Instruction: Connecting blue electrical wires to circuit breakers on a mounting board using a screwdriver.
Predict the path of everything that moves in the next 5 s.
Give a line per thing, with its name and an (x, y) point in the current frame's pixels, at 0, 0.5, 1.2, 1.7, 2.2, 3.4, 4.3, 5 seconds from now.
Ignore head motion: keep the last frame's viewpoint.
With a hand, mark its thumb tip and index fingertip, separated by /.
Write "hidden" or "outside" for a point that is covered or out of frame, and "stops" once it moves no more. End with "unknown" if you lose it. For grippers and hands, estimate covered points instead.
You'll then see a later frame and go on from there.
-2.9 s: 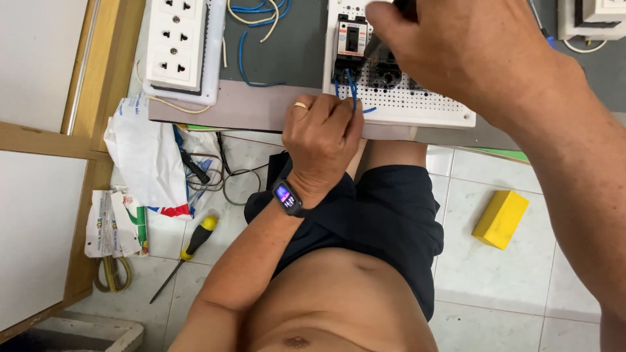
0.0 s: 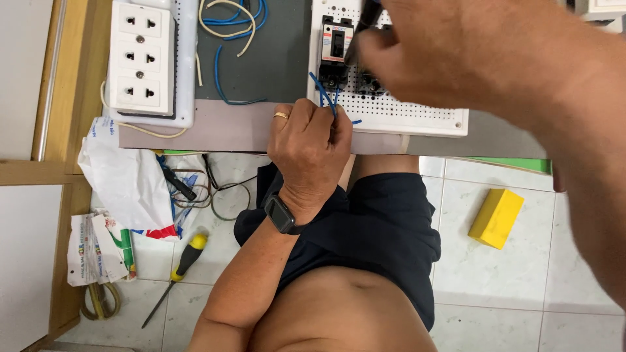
dark screwdriver with blue cap: hidden (364, 31) (364, 28) (369, 29) (375, 16) (361, 30) outside (444, 39)
short blue wire: (342, 122) (346, 122) (347, 123) (346, 121) (348, 121) (348, 123) (347, 125) (354, 111)
short blue wire: (326, 96) (329, 98) (330, 97) (329, 96) (331, 96) (330, 97) (337, 80) (337, 80)
left hand: (326, 104)/(328, 133) (329, 105)/(329, 135) (331, 105)/(330, 137) (329, 107)/(329, 137) (334, 105)/(330, 132) (334, 105)/(329, 136) (347, 110)/(336, 129) (352, 117)/(353, 110)

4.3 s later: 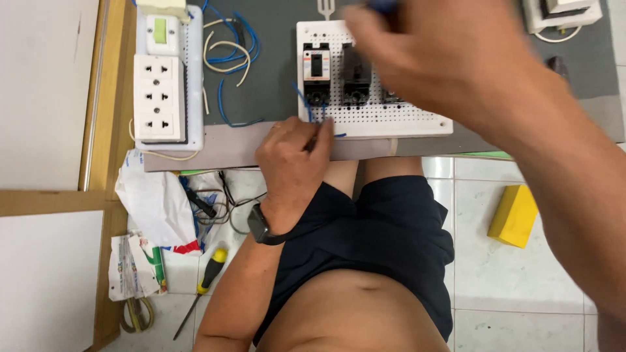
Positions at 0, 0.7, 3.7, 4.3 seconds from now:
dark screwdriver with blue cap: (379, 12) (395, 53) (361, 41) (360, 43)
short blue wire: (331, 135) (338, 122) (338, 112) (339, 111)
left hand: (328, 121)/(321, 140) (336, 127)/(337, 121) (332, 114)/(332, 144) (337, 111)/(337, 139)
right hand: (356, 13)/(409, 44) (378, 31)/(398, 41) (360, 44)/(336, 22) (345, 35)/(346, 34)

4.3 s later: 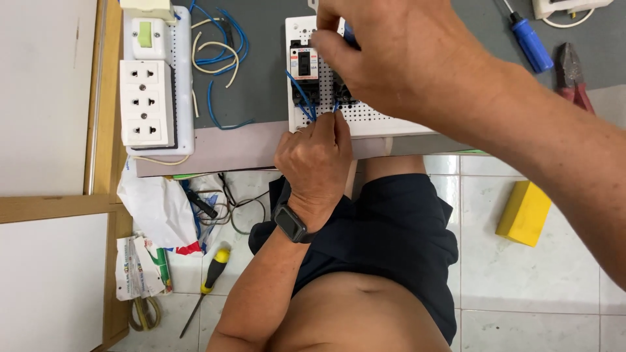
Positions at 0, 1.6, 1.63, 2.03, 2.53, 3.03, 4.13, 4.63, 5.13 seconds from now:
dark screwdriver with blue cap: (349, 39) (347, 40) (347, 40) (349, 39) (349, 36) (356, 26) (298, 42) (316, 41) (311, 47)
white perforated board with circuit breakers: (358, 82) (358, 82) (358, 82) (368, 85) (371, 84) (360, 80) (322, 86) (331, 79) (336, 83)
short blue wire: (334, 110) (333, 120) (333, 120) (332, 120) (338, 115) (324, 112) (284, 112) (298, 112) (301, 114)
short blue wire: (303, 96) (303, 96) (303, 96) (276, 99) (239, 108) stops
left hand: (331, 111)/(332, 140) (303, 138)/(313, 154) (302, 137)/(313, 158) (302, 134)/(305, 147) (328, 122)/(322, 146) (319, 119)/(311, 135) (283, 111)/(282, 136) (302, 114)/(297, 135) (294, 121)/(285, 140)
right hand: (333, 31)/(334, 30) (345, 48)/(314, 11) (345, 48)/(314, 11) (344, 36)/(349, 25) (388, 29)/(350, 12) (346, 34)/(351, 35) (308, 39)/(295, 26) (359, 31)/(325, 23) (308, 51)/(285, 30)

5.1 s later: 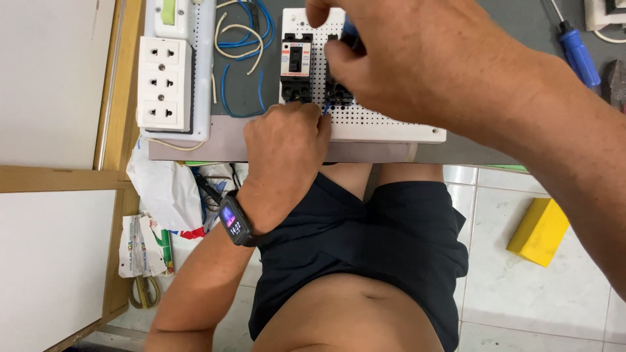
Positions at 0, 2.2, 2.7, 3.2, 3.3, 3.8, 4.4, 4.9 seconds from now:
dark screwdriver with blue cap: (349, 39) hidden hidden (411, 55) (393, 56) (376, 56) (350, 41) (335, 71)
left hand: (316, 116)/(305, 135) (323, 107)/(311, 128) (335, 105)/(328, 118) (327, 103)/(323, 121) (325, 103)/(322, 121) (322, 104)/(321, 120) (318, 104)/(318, 128) (319, 104)/(320, 126)

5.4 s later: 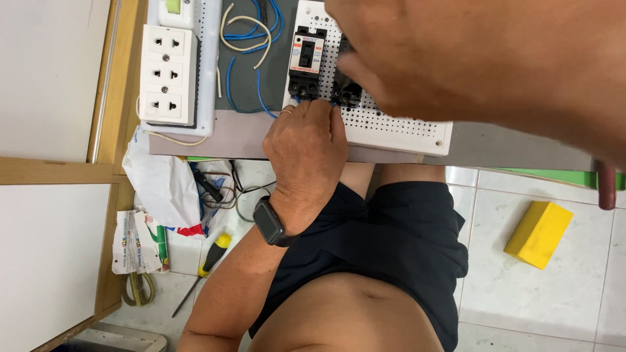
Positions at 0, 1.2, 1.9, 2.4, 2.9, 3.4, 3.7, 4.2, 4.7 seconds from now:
dark screwdriver with blue cap: (345, 57) hidden (354, 54) (360, 40) (478, 45) (490, 94) (475, 111) (443, 67) (402, 47)
short blue wire: (262, 103) (262, 103) (262, 103) (262, 103) (262, 103) (319, 104) (351, 121) (345, 127) (342, 130)
left hand: (328, 106)/(325, 128) (326, 103)/(326, 129) (327, 105)/(327, 127) (325, 104)/(327, 128) (263, 115)/(246, 97) (336, 126)/(338, 108) (353, 129)/(347, 131) (344, 130)/(336, 132) (339, 131)/(334, 137)
right hand: (393, 31)/(410, 55) (342, 43)/(381, 55) (380, 47)/(375, 36) (411, 44)/(353, 36) (501, 31)/(508, 46) (529, 108)/(514, 116) (511, 108)/(509, 114) (444, 39)/(462, 65) (391, 45)/(390, 38)

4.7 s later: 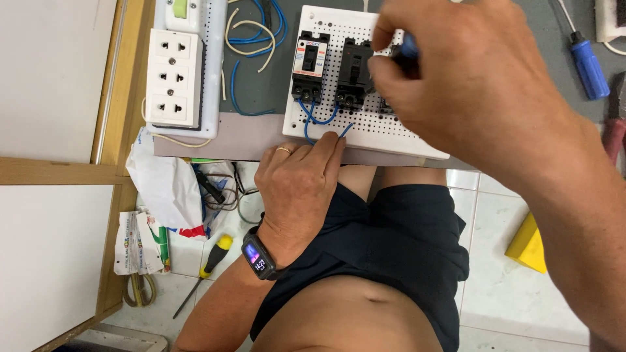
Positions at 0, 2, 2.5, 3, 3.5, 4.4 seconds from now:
dark screwdriver with blue cap: (399, 57) hidden hidden (377, 53) stops
short blue wire: (342, 135) (355, 117) (353, 118) (360, 118) (356, 115) (357, 113)
left hand: (339, 136)/(334, 142) (342, 125)/(336, 149) (344, 123)/(339, 144) (349, 123)/(346, 151) (341, 125)/(340, 143) (345, 123)/(345, 143)

